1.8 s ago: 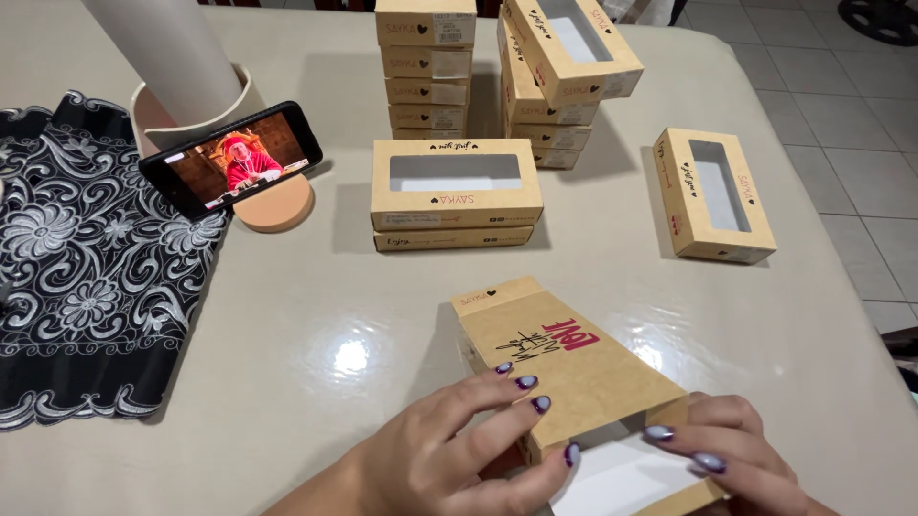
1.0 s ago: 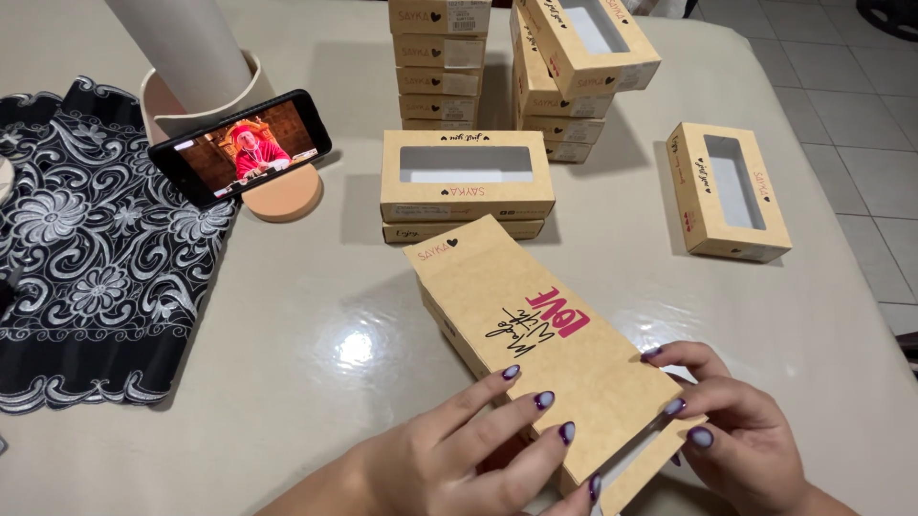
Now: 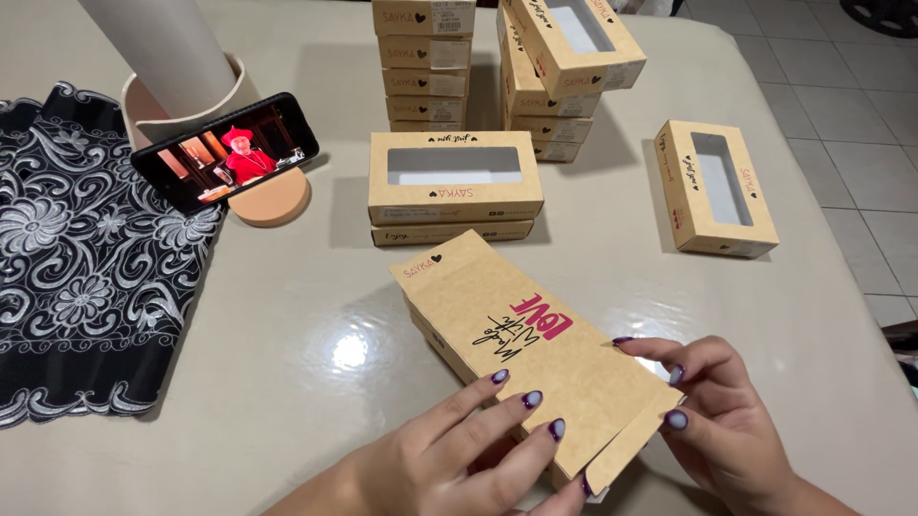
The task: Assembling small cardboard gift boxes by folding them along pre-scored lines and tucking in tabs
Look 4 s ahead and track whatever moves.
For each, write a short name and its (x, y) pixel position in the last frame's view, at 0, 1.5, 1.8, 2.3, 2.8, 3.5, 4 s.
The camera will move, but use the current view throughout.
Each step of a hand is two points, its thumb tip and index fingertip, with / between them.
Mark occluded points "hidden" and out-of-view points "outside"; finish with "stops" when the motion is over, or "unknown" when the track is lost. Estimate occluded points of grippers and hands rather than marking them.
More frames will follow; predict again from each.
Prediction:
kraft cardboard window gift box: (534, 358) (556, 357) (553, 358) (547, 355) (546, 356) (598, 317) (594, 358)
left hand: (576, 486)/(575, 476) (559, 496)/(538, 439) (560, 493)/(541, 441) (549, 465)/(558, 473) (542, 465)/(554, 456) (565, 464)/(569, 446) (513, 410)/(481, 311)
right hand: (669, 412)/(678, 385) (697, 420)/(661, 405) (688, 413)/(665, 407) (669, 416)/(658, 407) (662, 412)/(652, 402) (647, 390)/(640, 311) (623, 405)/(626, 349)

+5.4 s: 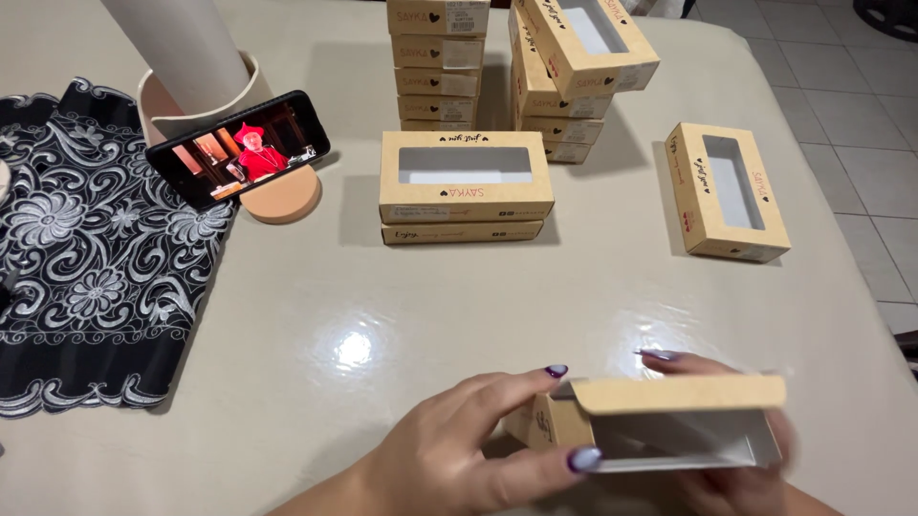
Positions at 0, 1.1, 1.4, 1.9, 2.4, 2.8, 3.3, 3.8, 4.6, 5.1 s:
kraft cardboard window gift box: (648, 427) (630, 375) (625, 381) (632, 396) (627, 418) (634, 422) (622, 430) (613, 433) (616, 431) (632, 437)
left hand: (552, 455)/(585, 453) (529, 406)/(531, 385) (521, 410)/(539, 392) (515, 397)/(522, 362) (522, 438)/(530, 416) (545, 452)/(570, 464) (556, 466)/(580, 475) (543, 471)/(562, 448) (556, 496)/(580, 463) (548, 498)/(570, 481)
right hand: (687, 481)/(777, 421) (663, 445)/(728, 375) (661, 450)/(725, 378) (664, 461)/(762, 403) (698, 510)/(704, 441) (700, 487)/(715, 444) (698, 482)/(719, 428) (699, 493)/(694, 441) (725, 502)/(735, 471) (714, 483)/(695, 404)

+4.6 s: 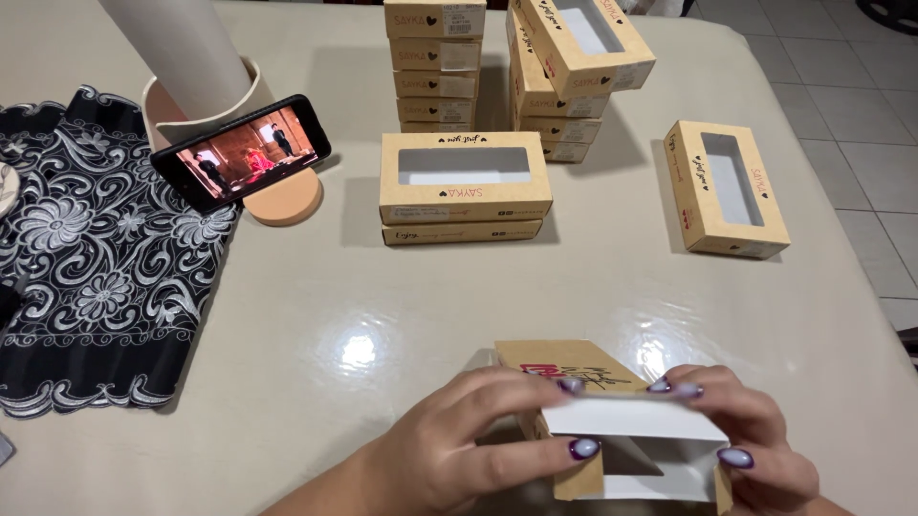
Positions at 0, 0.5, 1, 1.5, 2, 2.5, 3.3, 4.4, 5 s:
kraft cardboard window gift box: (614, 419) (631, 426) (632, 428) (633, 424) (628, 421) (629, 417) (620, 393) (618, 401) (615, 406)
left hand: (555, 480)/(577, 446) (547, 482)/(568, 464) (554, 478)/(575, 466) (547, 487)/(579, 471) (545, 462)/(575, 468) (554, 447)/(578, 477) (573, 482)/(595, 477) (546, 443)/(567, 437) (543, 460)/(564, 433)
right hand: (722, 487)/(731, 456) (713, 473)/(695, 395) (711, 465)/(726, 429) (792, 458)/(706, 404) (757, 486)/(708, 392) (764, 453)/(705, 377) (750, 405)/(679, 344) (656, 467)/(689, 379) (658, 464)/(727, 444)

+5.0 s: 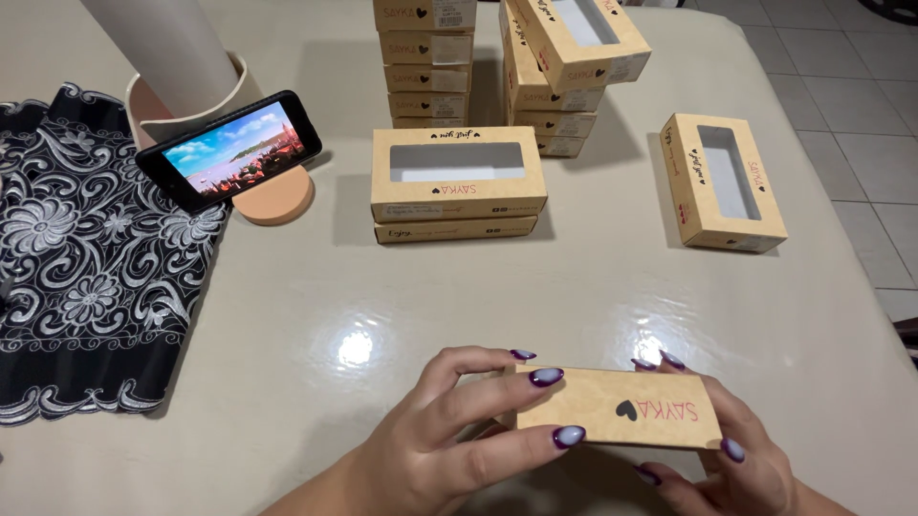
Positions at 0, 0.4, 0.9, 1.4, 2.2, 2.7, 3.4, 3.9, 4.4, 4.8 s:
left hand: (541, 467)/(562, 440) (526, 437)/(561, 443) (528, 430)/(570, 448) (532, 443)/(568, 444) (529, 437)/(566, 442) (526, 430)/(565, 442) (527, 429)/(568, 443) (530, 450)/(564, 451) stops
right hand: (658, 465)/(728, 447) (657, 472)/(729, 451) (660, 470)/(719, 456) (660, 470)/(716, 452) (651, 471)/(695, 413) (653, 473)/(692, 432) (654, 473)/(713, 458) (656, 478)/(713, 456) (657, 479)/(719, 442) (664, 477)/(721, 445)

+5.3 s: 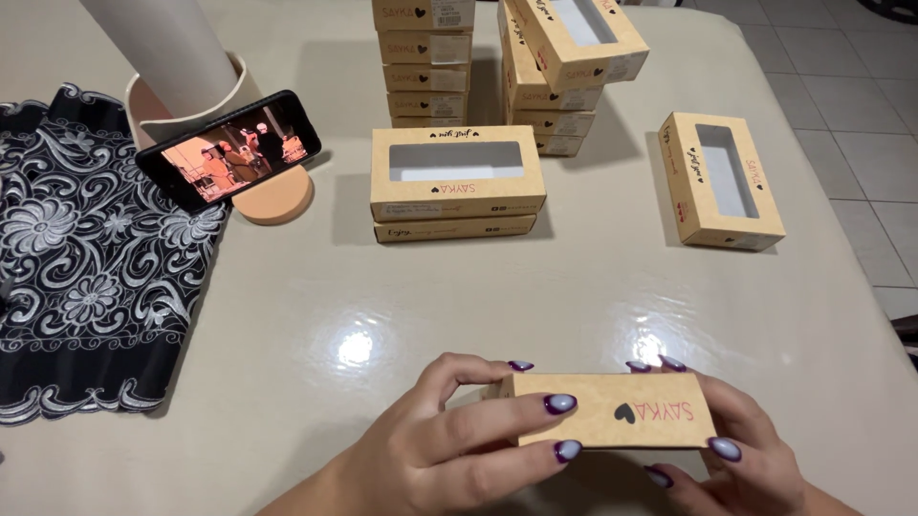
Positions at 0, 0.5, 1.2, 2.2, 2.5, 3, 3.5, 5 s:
kraft cardboard window gift box: (610, 411) (609, 430) (616, 434) (582, 348) (548, 326) (559, 300) (568, 307) (577, 354)
left hand: (534, 461)/(563, 456) (566, 495)/(594, 472) (566, 490)/(592, 478) (514, 386)/(488, 284) (495, 350)/(454, 251) (491, 354)/(501, 274) (500, 372)/(534, 353) (509, 397)/(540, 373)
right hand: (667, 469)/(718, 446) (689, 473)/(681, 404) (680, 475)/(707, 439) (611, 411)/(624, 347) (588, 408)/(577, 348) (620, 354)/(598, 314) (655, 369)/(629, 297) (644, 446)/(636, 412)

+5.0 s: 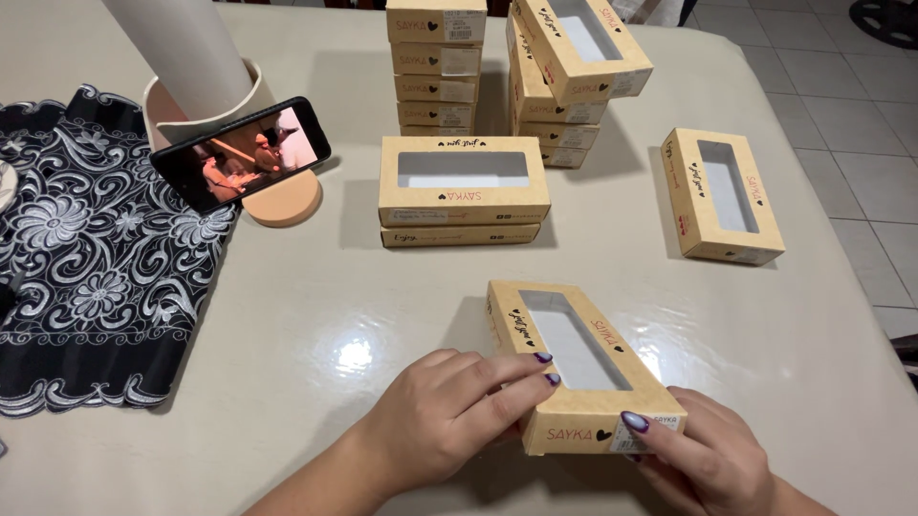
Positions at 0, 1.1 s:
kraft cardboard window gift box: (581, 364) (585, 291)
left hand: (514, 404)/(545, 381) (549, 438)/(564, 423)
right hand: (645, 458)/(638, 423) (715, 407)/(696, 379)

